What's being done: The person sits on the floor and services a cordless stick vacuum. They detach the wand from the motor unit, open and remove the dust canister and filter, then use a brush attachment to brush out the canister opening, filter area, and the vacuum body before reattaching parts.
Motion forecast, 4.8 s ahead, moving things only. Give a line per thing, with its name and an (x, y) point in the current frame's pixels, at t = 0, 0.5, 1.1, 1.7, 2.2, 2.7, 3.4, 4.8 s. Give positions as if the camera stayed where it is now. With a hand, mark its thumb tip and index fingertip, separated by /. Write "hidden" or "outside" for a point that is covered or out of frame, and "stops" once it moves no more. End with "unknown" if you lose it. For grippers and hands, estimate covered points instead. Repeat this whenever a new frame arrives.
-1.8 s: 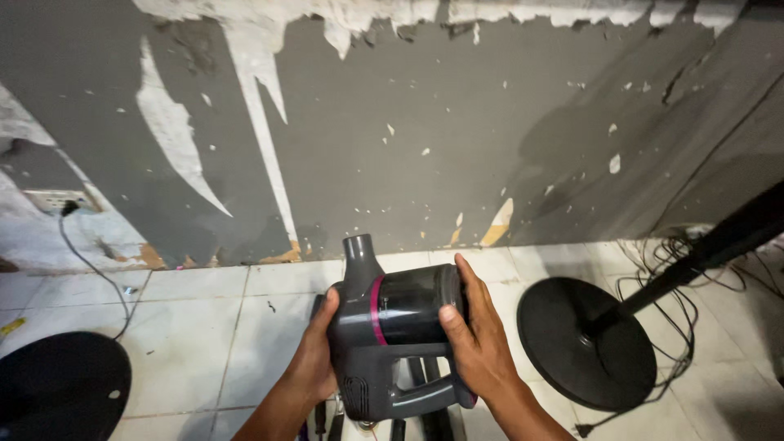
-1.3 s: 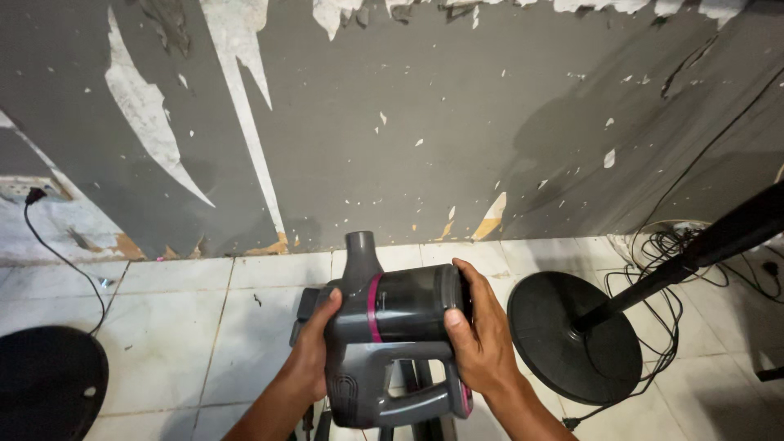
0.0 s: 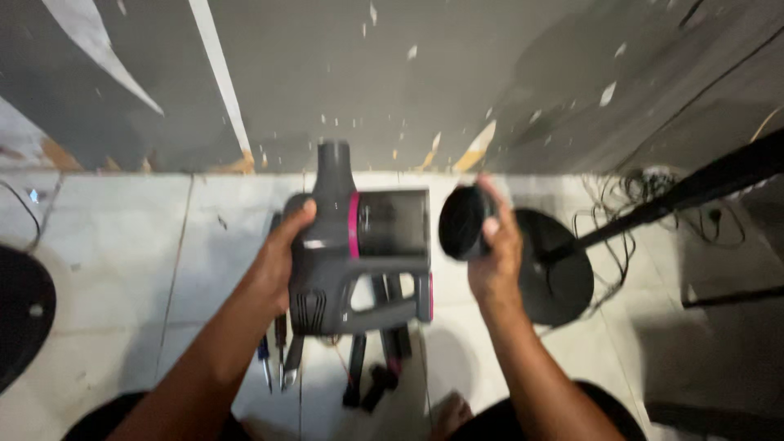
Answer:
gray and pink vacuum motor body: (328, 260) (309, 255) (312, 254) (312, 254) (316, 270) (311, 264) (317, 280) (307, 244)
round dark canister lid: (464, 223) (427, 292) hidden hidden hidden hidden hidden (410, 303)
pleated cylindrical filter: hidden hidden hidden (415, 211) (406, 241) (416, 240) (467, 227) (418, 296)
clear dust canister: (393, 224) (365, 209) (372, 213) (380, 211) (378, 233) (378, 227) (375, 250) (369, 195)
left hand: (309, 203)/(340, 216) (285, 201)/(310, 213) (287, 206)/(325, 214) (285, 190)/(329, 204) (285, 196)/(339, 206) (285, 192)/(338, 203) (283, 204)/(339, 210) (279, 189)/(317, 200)
right hand: (493, 222)/(484, 178) (413, 280)/(436, 284) (416, 257)/(433, 252) (418, 241)/(417, 193) (395, 279)/(406, 222) (406, 271)/(408, 219) (503, 189)/(439, 191) (452, 166)/(443, 180)

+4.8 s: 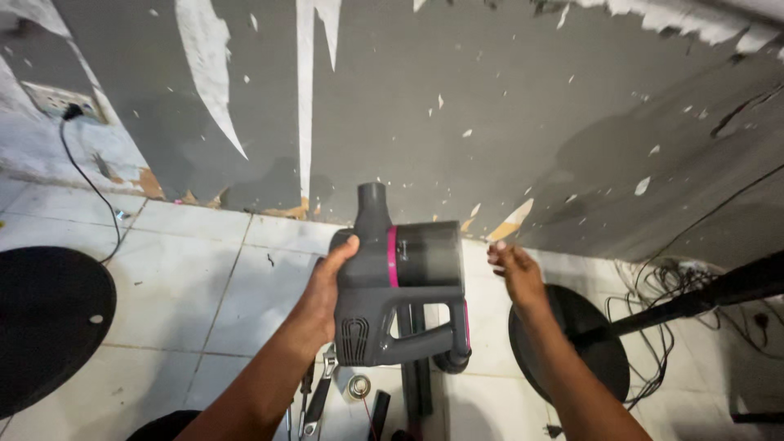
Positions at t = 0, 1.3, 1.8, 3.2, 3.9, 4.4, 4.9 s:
gray and pink vacuum motor body: (368, 292) (416, 292) (412, 291) (404, 304) (435, 302) (442, 289) (421, 295)
clear dust canister: (429, 255) (484, 294) (480, 297) (481, 300) (510, 308) (510, 292) (499, 289)
left hand: (353, 240)/(380, 254) (415, 299)/(381, 230) (415, 290)/(382, 230) (402, 275)/(381, 239) (435, 337)/(398, 239) (444, 314)/(398, 236) (413, 288)/(388, 236)
right hand: (499, 238)/(487, 249) (518, 277)/(496, 251) (513, 278)/(490, 258) (488, 321)/(496, 255) (551, 271)/(504, 270) (543, 261)/(528, 291) (547, 251)/(534, 275)

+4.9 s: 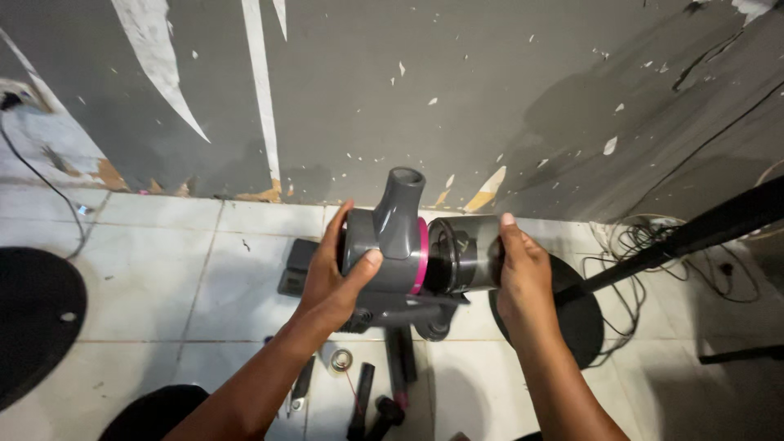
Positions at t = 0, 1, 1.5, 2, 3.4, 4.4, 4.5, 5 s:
gray and pink vacuum motor body: (386, 263) (364, 269) (324, 262) (314, 275) (481, 305) (470, 308) stops
clear dust canister: (468, 254) (489, 240) (434, 278) (430, 280) stops
left hand: (375, 256)/(351, 207) (322, 221)/(371, 224) (276, 214)/(322, 216) (265, 219)/(300, 230) (364, 253)/(351, 249) (352, 256)/(340, 251) stops
right hand: (510, 211)/(498, 236) (491, 255)/(500, 252) (417, 286)/(420, 283) (415, 280)/(419, 273) (484, 299)/(493, 292) (468, 306)/(508, 301) (467, 304)/(511, 300) (492, 263)/(499, 277)

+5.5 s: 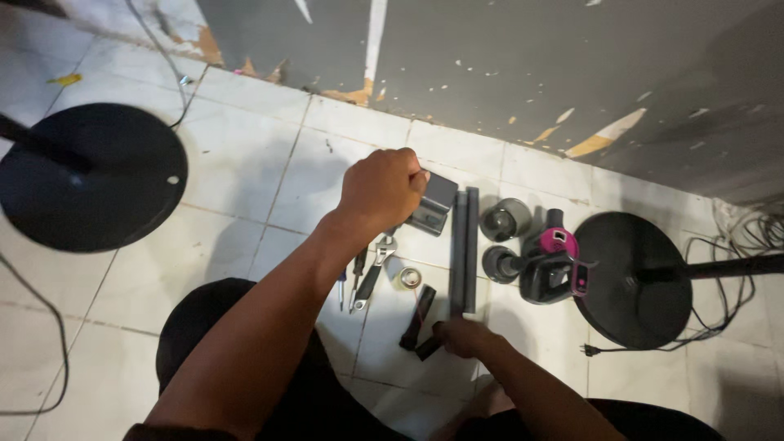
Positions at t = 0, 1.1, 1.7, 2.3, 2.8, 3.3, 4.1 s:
gray and pink vacuum motor body: (549, 260) (549, 260) (561, 259) (565, 241) (517, 160) (465, 143) (492, 167)
long black brush attachment: (418, 317) (418, 317) (418, 317) (418, 317) (418, 317) (418, 317) (444, 288)
left hand: (425, 176)/(414, 182) (440, 198)/(423, 196) (444, 206)/(427, 204) (462, 207)/(443, 198) (487, 142)/(524, 160) (407, 106)/(475, 119) (470, 148)/(489, 163)
right hand: (434, 345)/(429, 328) (441, 290)/(444, 278) (560, 212)/(602, 214) (580, 235)/(595, 225) (618, 188)/(639, 173) (453, 291)/(456, 283) (450, 246)/(468, 237)

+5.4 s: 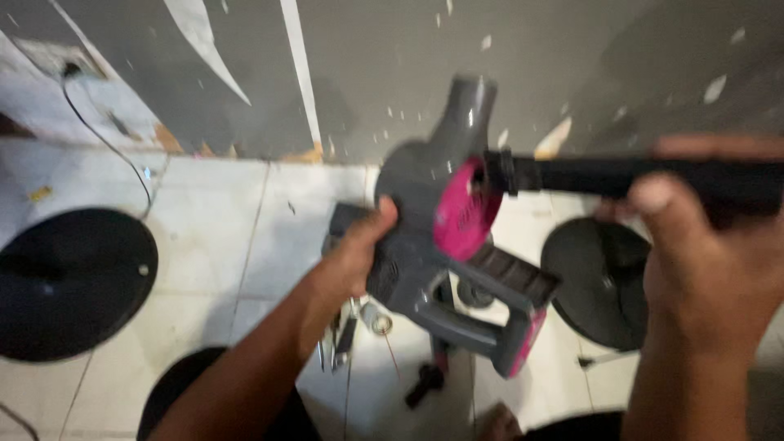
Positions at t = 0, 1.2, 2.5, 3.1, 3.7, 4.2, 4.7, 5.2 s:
gray and pink vacuum motor body: (431, 235) (432, 248) (429, 245) (426, 245) (434, 254) (424, 236) (414, 228) (402, 216)
long black brush attachment: (631, 179) (611, 220) (609, 232) (590, 248) (598, 247) (562, 260) (572, 236) (518, 303)
left hand: (387, 202)/(428, 217) (398, 208)/(424, 227) (377, 198)/(435, 213) (370, 194)/(430, 213) (376, 198)/(437, 210) (376, 193)/(428, 195) (358, 221)/(402, 191) (346, 215)/(388, 180)
right hand: (640, 187)/(674, 165) (598, 217)/(609, 194) (586, 233)/(605, 207) (569, 252)/(588, 223) (580, 256)/(596, 234) (552, 267)/(559, 244) (554, 255)/(564, 234) (522, 323)/(500, 281)

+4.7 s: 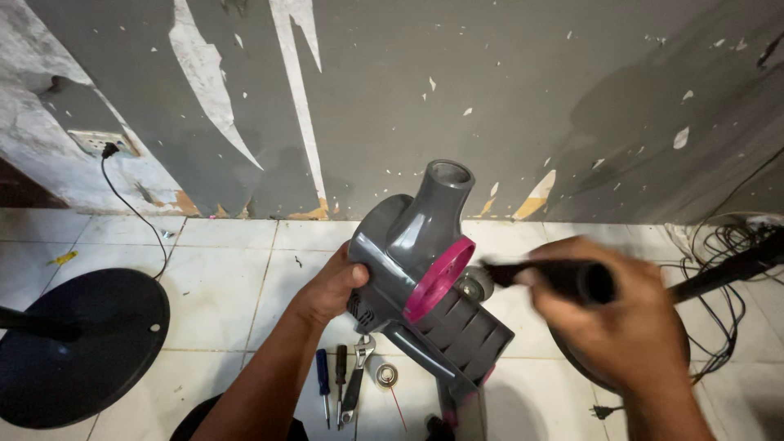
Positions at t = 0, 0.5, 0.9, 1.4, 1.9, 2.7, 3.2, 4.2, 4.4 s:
gray and pink vacuum motor body: (410, 276) (399, 265) (404, 269) (390, 251) (390, 251) (402, 259) (388, 250) (409, 275) (405, 268)
long black brush attachment: (551, 277) (505, 340) (521, 304) (544, 262) (505, 279) (536, 243) (524, 301) (517, 282) (536, 278)
left hand: (360, 271)/(399, 243) (349, 266)/(387, 233) (361, 263)/(394, 242) (351, 244)/(386, 224) (353, 248)/(387, 228) (370, 257)/(396, 231) (352, 244)/(388, 229) (369, 276)/(394, 236) (365, 272)/(395, 242)
right hand: (531, 294)/(538, 275) (505, 356)/(482, 318) (519, 320)/(500, 289) (582, 277)/(579, 252) (516, 289)/(527, 270) (542, 261)/(560, 246) (545, 296)/(564, 274) (513, 290)/(532, 268) (526, 281)/(540, 257)

